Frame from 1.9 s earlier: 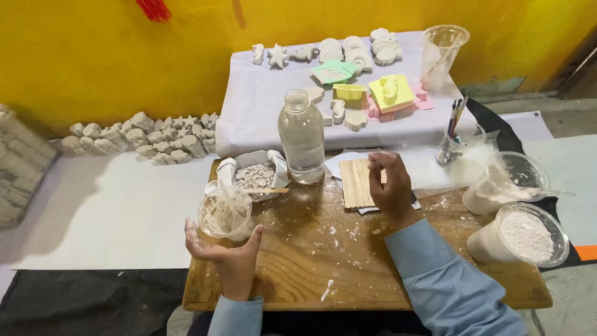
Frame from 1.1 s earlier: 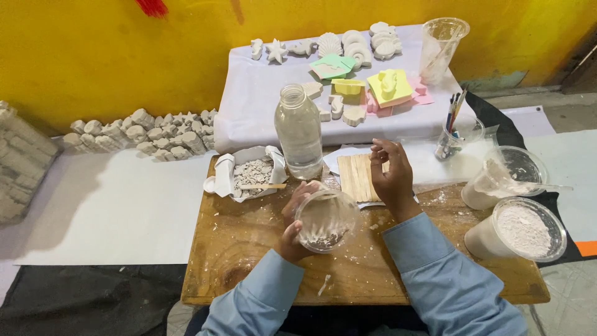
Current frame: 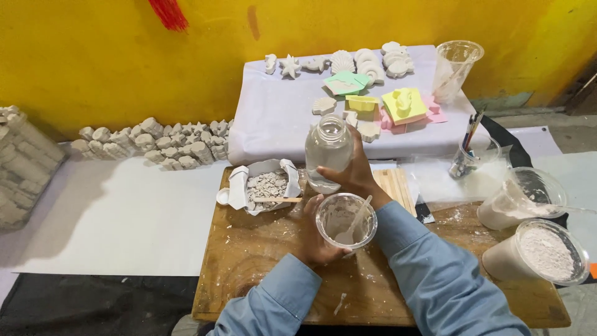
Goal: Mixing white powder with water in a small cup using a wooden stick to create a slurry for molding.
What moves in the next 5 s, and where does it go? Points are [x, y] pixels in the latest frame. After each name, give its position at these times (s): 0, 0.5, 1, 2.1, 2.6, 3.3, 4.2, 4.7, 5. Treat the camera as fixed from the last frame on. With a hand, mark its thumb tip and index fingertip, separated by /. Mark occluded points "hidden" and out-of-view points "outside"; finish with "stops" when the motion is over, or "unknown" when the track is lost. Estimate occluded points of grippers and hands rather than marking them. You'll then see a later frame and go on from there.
clear plastic mixing cup: [344, 223] [337, 227] [358, 241] [363, 250] [362, 250] [355, 240] [354, 248] [344, 229] [345, 236]
clear water bottle: [329, 155] [372, 162] [387, 174] [387, 175] [383, 176] [388, 171] [328, 143] stops
clear plastic stirring spoon: [356, 220] [350, 222] [375, 239] [378, 238] [378, 236] [371, 234] [356, 227] [351, 212] [353, 218]
left hand: [358, 255]/[322, 195] [350, 265]/[313, 199] [358, 278]/[333, 200] [370, 282]/[346, 216] [361, 286]/[353, 226] [359, 278]/[326, 205] [365, 272]/[338, 240] [360, 259]/[322, 216] [356, 264]/[322, 230]
right hand: [317, 171]/[347, 123] [350, 183]/[392, 141] [368, 190]/[411, 158] [366, 184]/[408, 177] [366, 193]/[407, 170] [373, 185]/[414, 167] [315, 154]/[347, 116] [321, 161]/[354, 117] [413, 179]/[418, 160]

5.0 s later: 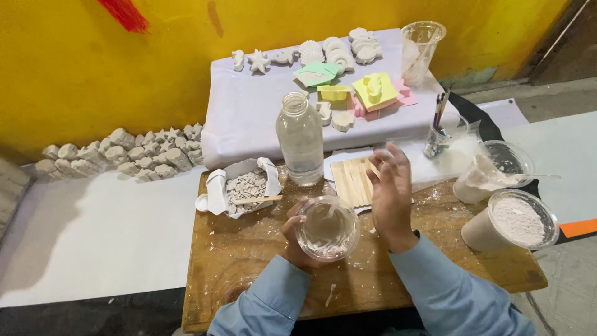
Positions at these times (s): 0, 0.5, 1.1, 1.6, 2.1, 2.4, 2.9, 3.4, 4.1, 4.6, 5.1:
clear plastic mixing cup: [326, 230] [350, 235] [328, 216] [334, 212] [334, 208] [338, 207] [338, 210] stops
clear plastic stirring spoon: [332, 210] hidden hidden hidden hidden [351, 206] hidden hidden [352, 215] hidden hidden
left hand: [340, 255]/[303, 226] [361, 261]/[330, 233] [346, 240]/[317, 207] [348, 233]/[324, 206] [349, 224]/[325, 200] [351, 228]/[327, 198] [352, 228]/[332, 201] [354, 230]/[334, 205] stops
right hand: [386, 165]/[390, 146] [423, 251]/[432, 213] [338, 217]/[339, 211] [340, 223]/[340, 217] [342, 220]/[341, 215] [358, 214]/[353, 207] [350, 214]/[346, 211] [355, 216]/[353, 212] [361, 216]/[356, 216] [343, 219]/[339, 214] [347, 214]/[342, 206]

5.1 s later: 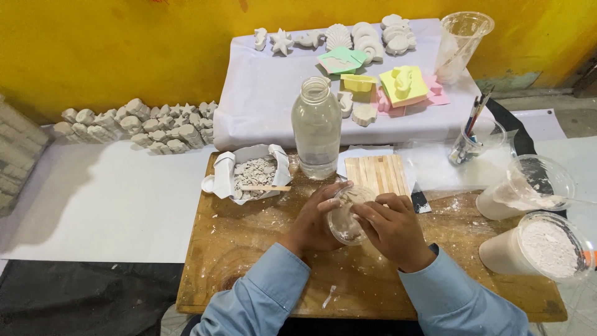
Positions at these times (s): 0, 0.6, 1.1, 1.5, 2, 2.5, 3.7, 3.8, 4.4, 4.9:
right hand: [357, 216]/[352, 207] [359, 214]/[355, 209] [356, 219]/[355, 214] [368, 223]/[367, 218] [364, 223]/[362, 221] [381, 222]/[375, 217] [357, 214]/[355, 207] [357, 218]/[351, 211] [358, 217]/[351, 211] [359, 214]/[355, 206]

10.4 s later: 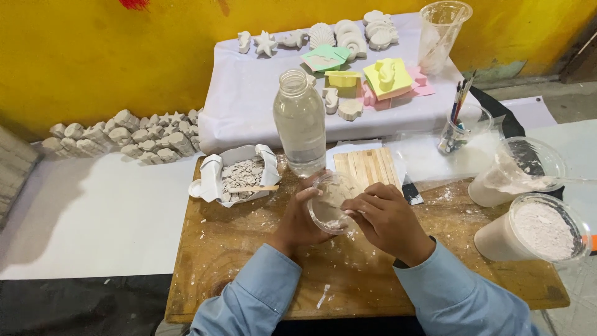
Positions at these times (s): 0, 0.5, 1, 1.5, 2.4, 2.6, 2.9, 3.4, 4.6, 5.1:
clear plastic stirring spoon: hidden hidden [349, 209] [347, 206] [342, 204] [338, 204] [346, 204] stops
left hand: [346, 230]/[321, 190] [352, 233]/[327, 204] [345, 226]/[321, 192] [348, 232]/[324, 171] [350, 232]/[325, 193] [350, 228]/[323, 192] [351, 232]/[323, 193] [349, 232]/[322, 192] stops
right hand: [349, 211]/[343, 205] [342, 211]/[340, 205] [344, 208]/[339, 206] [361, 219]/[351, 216] [346, 214]/[341, 214] [338, 220]/[338, 218] [354, 207]/[349, 206] [366, 234]/[352, 222] [352, 223]/[343, 218] [347, 210]/[341, 206]

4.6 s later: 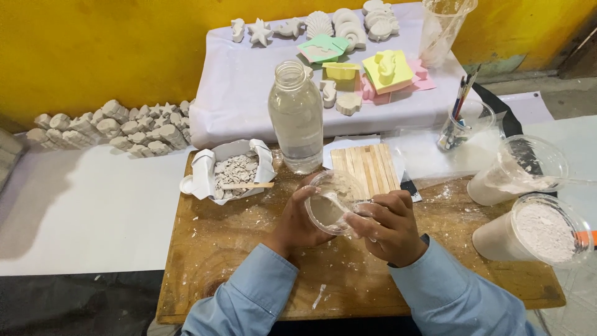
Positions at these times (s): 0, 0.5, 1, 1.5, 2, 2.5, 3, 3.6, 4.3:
clear plastic stirring spoon: [341, 205] [343, 205] [344, 208] [344, 212] [354, 204] hidden hidden [355, 210] [354, 206]
right hand: [352, 225]/[343, 219] [347, 210]/[341, 206] [338, 220]/[337, 217] [346, 214]/[341, 210] [353, 205]/[344, 208] [348, 211]/[344, 211] [345, 212]/[343, 210] [353, 211]/[346, 217] [349, 207]/[348, 210]

